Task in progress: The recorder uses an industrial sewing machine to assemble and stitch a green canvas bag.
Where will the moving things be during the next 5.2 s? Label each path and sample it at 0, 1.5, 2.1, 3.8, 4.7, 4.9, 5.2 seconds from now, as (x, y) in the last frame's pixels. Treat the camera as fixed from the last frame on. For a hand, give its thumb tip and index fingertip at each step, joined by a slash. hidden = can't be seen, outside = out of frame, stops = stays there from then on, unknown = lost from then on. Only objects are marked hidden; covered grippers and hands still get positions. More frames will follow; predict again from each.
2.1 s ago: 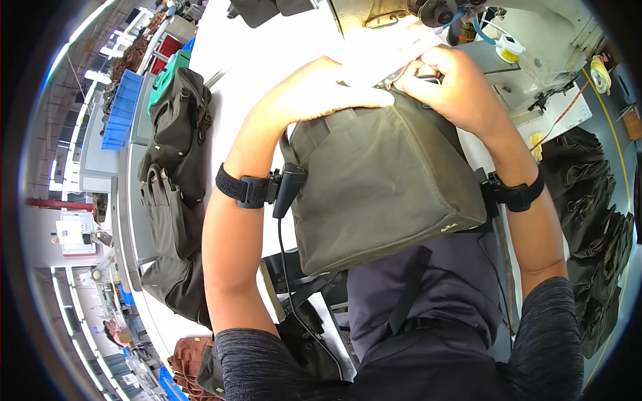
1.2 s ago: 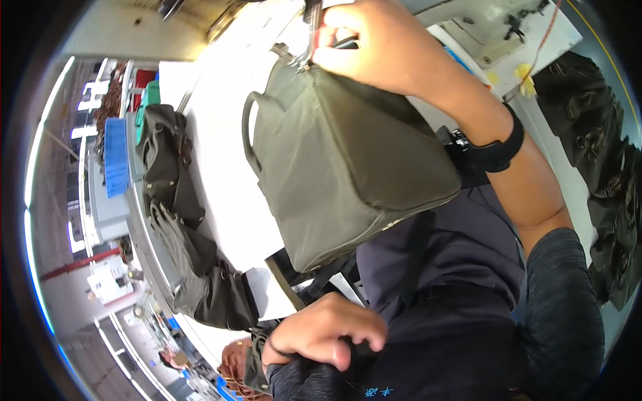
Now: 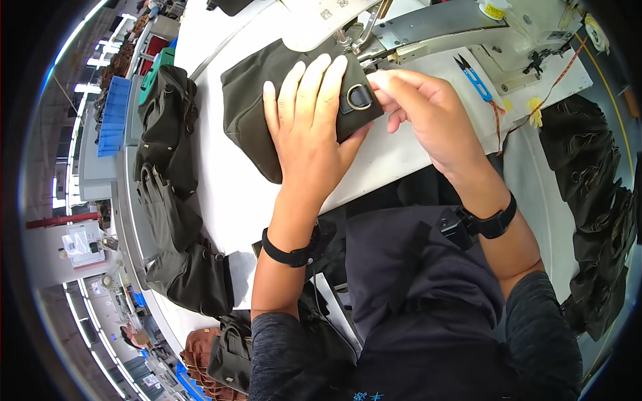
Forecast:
olive green canvas bag: (291, 105) (290, 98) (279, 96) (277, 91) (297, 82) stops
left hand: (355, 122)/(345, 62) (363, 111)/(354, 68) (356, 95)/(352, 74) (338, 61)/(329, 60) (357, 123)/(358, 80) (355, 118)/(357, 80) (347, 117)/(356, 72)
right hand: (384, 74)/(361, 78) (378, 71)/(373, 88) (378, 86)/(371, 94) (367, 64)/(368, 79) (375, 79)/(372, 100) (373, 85)/(368, 95) (376, 75)/(373, 89)

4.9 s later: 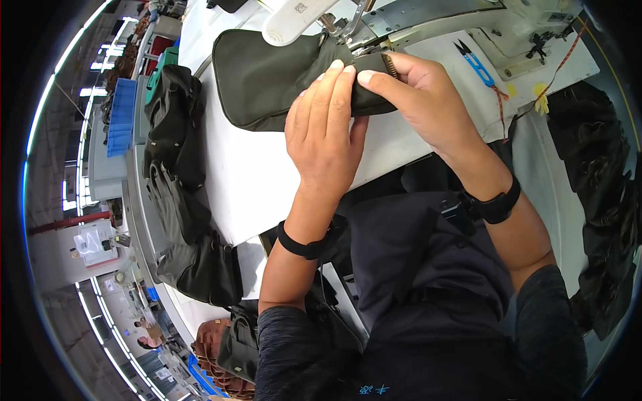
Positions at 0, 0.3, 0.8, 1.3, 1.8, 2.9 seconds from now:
olive green canvas bag: (296, 78) (297, 74) (289, 65) (288, 63) (289, 59) (282, 70)
left hand: (353, 108)/(351, 70) (345, 107)/(349, 62) (338, 95)/(345, 53) (336, 96)/(348, 56) (332, 88)/(346, 54) (339, 106)/(351, 54)
right hand: (368, 74)/(365, 84) (370, 64)/(367, 79) (371, 44)/(369, 66) (390, 29)/(394, 45) outside/(382, 19) (367, 28)/(370, 29)

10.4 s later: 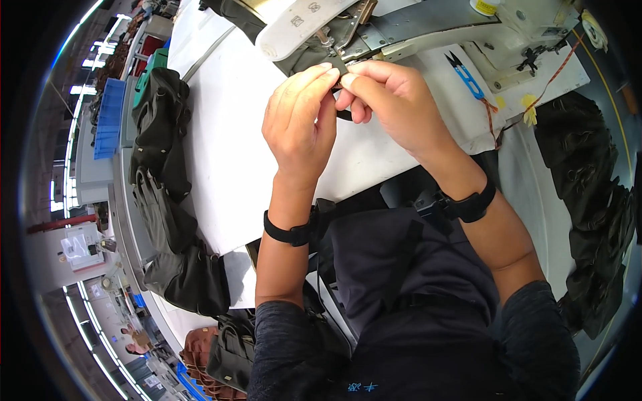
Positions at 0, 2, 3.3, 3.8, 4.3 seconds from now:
olive green canvas bag: (301, 55) (279, 47) (262, 31) (262, 32) hidden
left hand: (328, 86)/(335, 74) (332, 83)/(333, 74) (328, 71)/(329, 62) (327, 70)/(328, 62) unknown
right hand: (351, 79)/(341, 94) (351, 75)/(342, 88) (391, 43)/(407, 68) (395, 36)/(408, 64) (394, 35)/(411, 63)

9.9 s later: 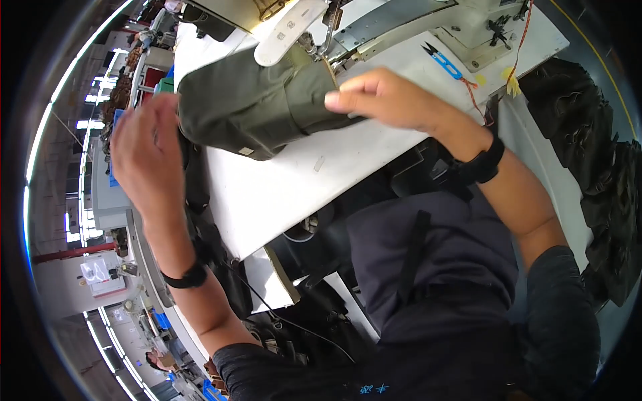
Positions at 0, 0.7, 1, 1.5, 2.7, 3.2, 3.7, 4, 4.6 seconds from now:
olive green canvas bag: (263, 103) (335, 174) (336, 175) (326, 168) (330, 175) (328, 180) (326, 182) (322, 179) (333, 170)
left hand: (171, 107)/(168, 102) (304, 86)/(302, 74) (303, 77)/(301, 73) (317, 87)/(312, 73) (327, 78)/(322, 102) (339, 81)/(321, 106) (298, 86)/(287, 104) (274, 70)/(277, 85) (291, 93)/(292, 86)
right hand: (333, 111)/(342, 117) (344, 83)/(333, 92) (344, 89)/(339, 98) (331, 85)/(325, 89) (331, 82)/(336, 96) (328, 92)/(315, 104) (312, 79)/(332, 100) (319, 83)/(338, 106) (321, 77)/(337, 90)

